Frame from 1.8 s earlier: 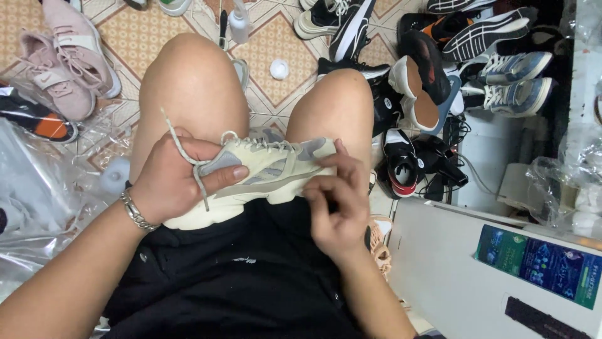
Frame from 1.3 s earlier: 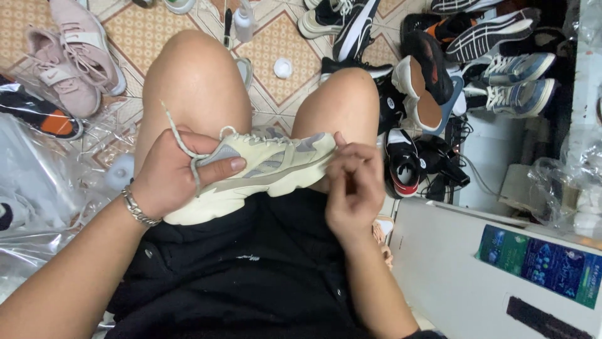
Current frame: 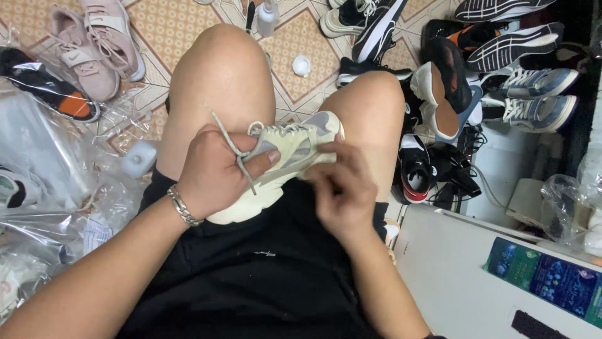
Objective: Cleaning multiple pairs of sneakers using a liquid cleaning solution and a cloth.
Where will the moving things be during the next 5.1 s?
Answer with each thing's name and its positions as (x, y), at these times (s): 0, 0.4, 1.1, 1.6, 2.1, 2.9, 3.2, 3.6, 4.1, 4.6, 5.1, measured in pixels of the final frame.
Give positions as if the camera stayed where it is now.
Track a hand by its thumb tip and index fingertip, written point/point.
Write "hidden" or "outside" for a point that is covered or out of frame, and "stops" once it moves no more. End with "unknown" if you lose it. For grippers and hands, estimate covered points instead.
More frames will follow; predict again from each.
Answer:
cream and grey sneaker: (277, 162) (277, 160) (277, 155) (283, 159) (297, 160) (296, 163) stops
small white cleaning wad: (330, 165) (327, 165) (297, 170) hidden hidden hidden hidden hidden hidden (331, 189) (306, 196)
left hand: (270, 151)/(265, 159) (272, 149)/(269, 153) (278, 144)/(268, 154) (281, 150)/(266, 167) (293, 170)/(273, 196) (293, 173)/(268, 202) (295, 173)/(267, 202) (294, 174)/(266, 202) (289, 178)/(267, 202) (294, 185)/(269, 205) (291, 184)/(273, 202)
right hand: (321, 160)/(318, 170) (330, 153)/(325, 163) (308, 163)/(305, 172) (322, 164)/(318, 171) (291, 207)/(295, 213) (284, 221)/(288, 224) (292, 217)/(291, 223) (311, 192)/(308, 200) (305, 188)/(306, 197) (338, 188)/(340, 188) (308, 191)/(307, 191)

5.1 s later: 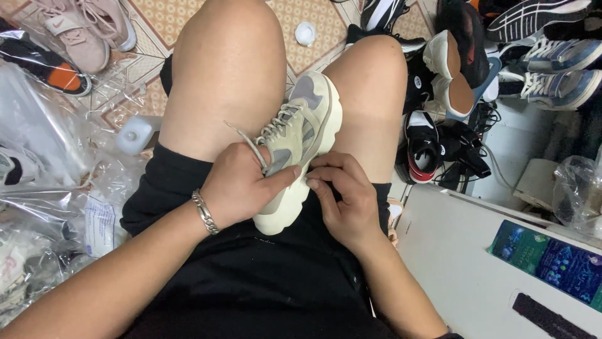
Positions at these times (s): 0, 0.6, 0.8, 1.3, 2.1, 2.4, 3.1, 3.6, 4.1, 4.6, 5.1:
small white cleaning wad: (307, 180) (300, 192) (318, 178) (306, 187) (304, 184) (317, 182) (316, 177) (311, 182) (304, 187) (320, 180) (301, 188)
left hand: (291, 167)/(273, 186) (298, 169)/(265, 191) (294, 164)/(268, 185) (300, 169)/(262, 191) (298, 170)/(272, 187) (296, 167)/(263, 186) (297, 165)/(266, 186) (302, 172)/(265, 187) (298, 168)/(266, 189) (296, 160)/(262, 184) (304, 162)/(266, 185)
right hand: (309, 174)/(308, 174) (302, 188)/(304, 192) (324, 174)/(318, 177) (305, 180)/(305, 185) (306, 180)/(303, 180) (320, 178)/(317, 180) (320, 173)/(318, 175) (314, 173)/(315, 179) (306, 182)/(305, 182) (320, 179)/(318, 185) (303, 181)/(301, 187)

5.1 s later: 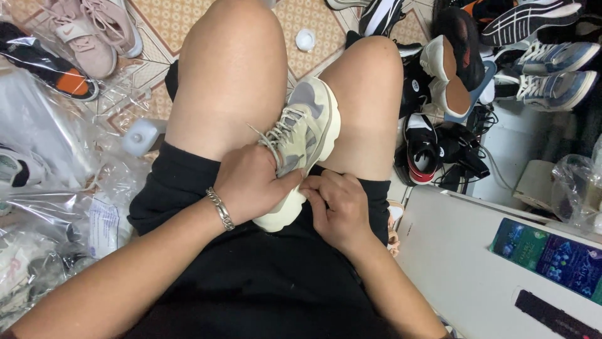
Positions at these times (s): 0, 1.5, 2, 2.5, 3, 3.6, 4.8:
cream and grey sneaker: (298, 149) (297, 150) (296, 151) (297, 150) (300, 149) (295, 153) (323, 149)
small white cleaning wad: (301, 189) hidden (307, 186) (312, 175) (311, 204) (305, 213) (367, 182)
left hand: (304, 164)/(266, 186) (297, 164)/(262, 187) (299, 168)/(263, 190) (297, 162)/(264, 185) (296, 163)/(263, 185) (296, 167)/(263, 185) (344, 170)/(309, 173)
right hand: (302, 182)/(300, 188) (304, 195)/(304, 198) (308, 183)/(307, 187) (317, 174)/(315, 175) (314, 196)/(322, 208) (325, 187)/(325, 191) (369, 188)/(374, 182)

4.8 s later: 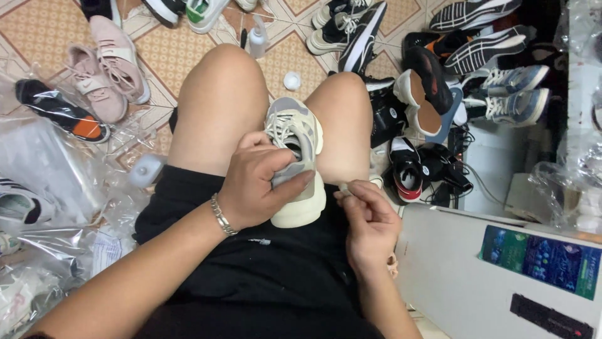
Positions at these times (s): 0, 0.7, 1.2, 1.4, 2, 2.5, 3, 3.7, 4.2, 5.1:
cream and grey sneaker: (295, 157) (301, 147) (307, 143) (310, 147) (310, 144) (312, 144) (314, 139) (312, 133) stops
small white cleaning wad: (344, 189) (324, 204) (343, 192) (350, 188) (356, 183) (360, 179) hidden hidden hidden (348, 183)
left hand: (314, 175)/(285, 181) (327, 138)/(293, 171) (341, 127)/(307, 163) (342, 128)/(308, 164) (351, 124)/(319, 159) (355, 125)/(322, 161) (360, 126)/(333, 163) (372, 106)/(342, 146) (372, 97)/(338, 141) (387, 94)/(351, 133)
right hand: (347, 195)/(351, 189) (328, 193)/(329, 201) (342, 188)/(339, 199) (351, 186)/(350, 198) (357, 184)/(355, 193) (363, 176)/(360, 186) (361, 173)/(358, 183) (355, 181)/(352, 192) (363, 175)/(361, 188) (369, 174)/(360, 185)

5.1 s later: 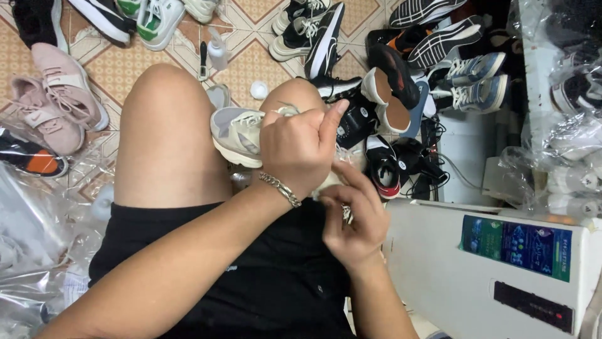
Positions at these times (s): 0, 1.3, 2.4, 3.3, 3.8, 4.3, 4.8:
cream and grey sneaker: (271, 148) (229, 168) (224, 194) (250, 203) (256, 189) (161, 231) (210, 156)
small white cleaning wad: (317, 197) hidden hidden (295, 215) (338, 169) hidden hidden
left hand: (343, 105)/(314, 145) (291, 139)/(272, 157) (213, 239)/(196, 198) (285, 234)/(266, 177) (271, 219)/(258, 145) outside/(74, 202) (207, 187)/(151, 114)
right hand: (337, 185)/(330, 197) (275, 171)/(277, 179) (284, 179)/(284, 182) (301, 219)/(299, 219) (342, 173)/(344, 170) (266, 222)/(224, 197) (237, 224)/(245, 172)

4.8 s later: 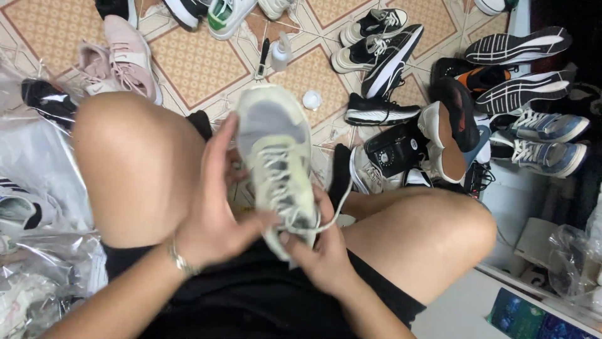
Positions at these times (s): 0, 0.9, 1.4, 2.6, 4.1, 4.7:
cream and grey sneaker: (277, 169) (304, 202) (295, 205) (297, 207) (294, 207) (299, 200)
left hand: (276, 211)/(235, 120) (272, 260)/(287, 248) (270, 270)/(279, 267) (311, 267)/(308, 256) (296, 282)/(310, 257) (267, 241)/(270, 219)
right hand: (284, 239)/(302, 187) (395, 258)/(388, 259) (331, 260)/(327, 250) (318, 260)/(323, 249) (305, 273)/(308, 274) (323, 256)/(344, 217)

